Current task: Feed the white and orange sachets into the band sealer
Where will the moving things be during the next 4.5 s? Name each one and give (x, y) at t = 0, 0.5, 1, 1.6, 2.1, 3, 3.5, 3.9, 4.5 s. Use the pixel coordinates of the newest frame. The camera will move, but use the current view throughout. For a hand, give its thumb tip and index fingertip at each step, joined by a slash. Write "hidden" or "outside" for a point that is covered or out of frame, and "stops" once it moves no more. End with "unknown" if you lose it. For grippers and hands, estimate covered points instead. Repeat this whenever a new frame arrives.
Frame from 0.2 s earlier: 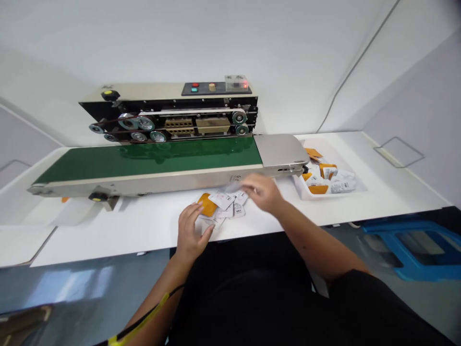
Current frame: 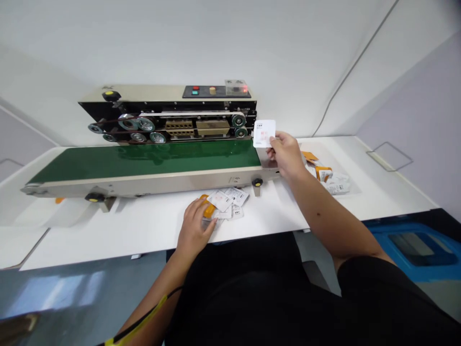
white sachet with red print: (264, 134) (242, 134) (245, 135) (225, 137) stops
orange sachet: (207, 207) (207, 207) (207, 207) (211, 208) (208, 212) (250, 133) (223, 136) stops
white printed sachet: hidden hidden hidden hidden hidden hidden (199, 217) (206, 216) (250, 132)
left hand: (214, 218)/(210, 205) (218, 220)/(214, 205) (218, 221)/(215, 205) (210, 219)/(213, 211) (200, 213)/(201, 209) (213, 229)/(209, 204) (197, 222)/(204, 213) (198, 223)/(203, 217) (207, 229)/(204, 207)
right hand: (266, 139)/(264, 140) (246, 136)/(247, 135) (255, 139)/(254, 133) (246, 154)/(243, 148) (220, 217)/(214, 208) (258, 132)/(261, 132) (231, 201)/(223, 196) (213, 220)/(205, 214) (254, 134)/(255, 135)

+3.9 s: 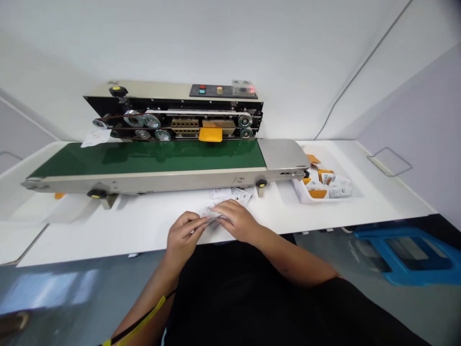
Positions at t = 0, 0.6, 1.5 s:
white printed sachet: (210, 215) (255, 132) (208, 134)
white printed sachet: hidden (209, 216) (226, 199)
left hand: (203, 222)/(208, 216) (210, 228)/(207, 207) (208, 223)/(210, 206)
right hand: (217, 220)/(209, 213) (260, 135)/(261, 135) (235, 192)/(233, 191)

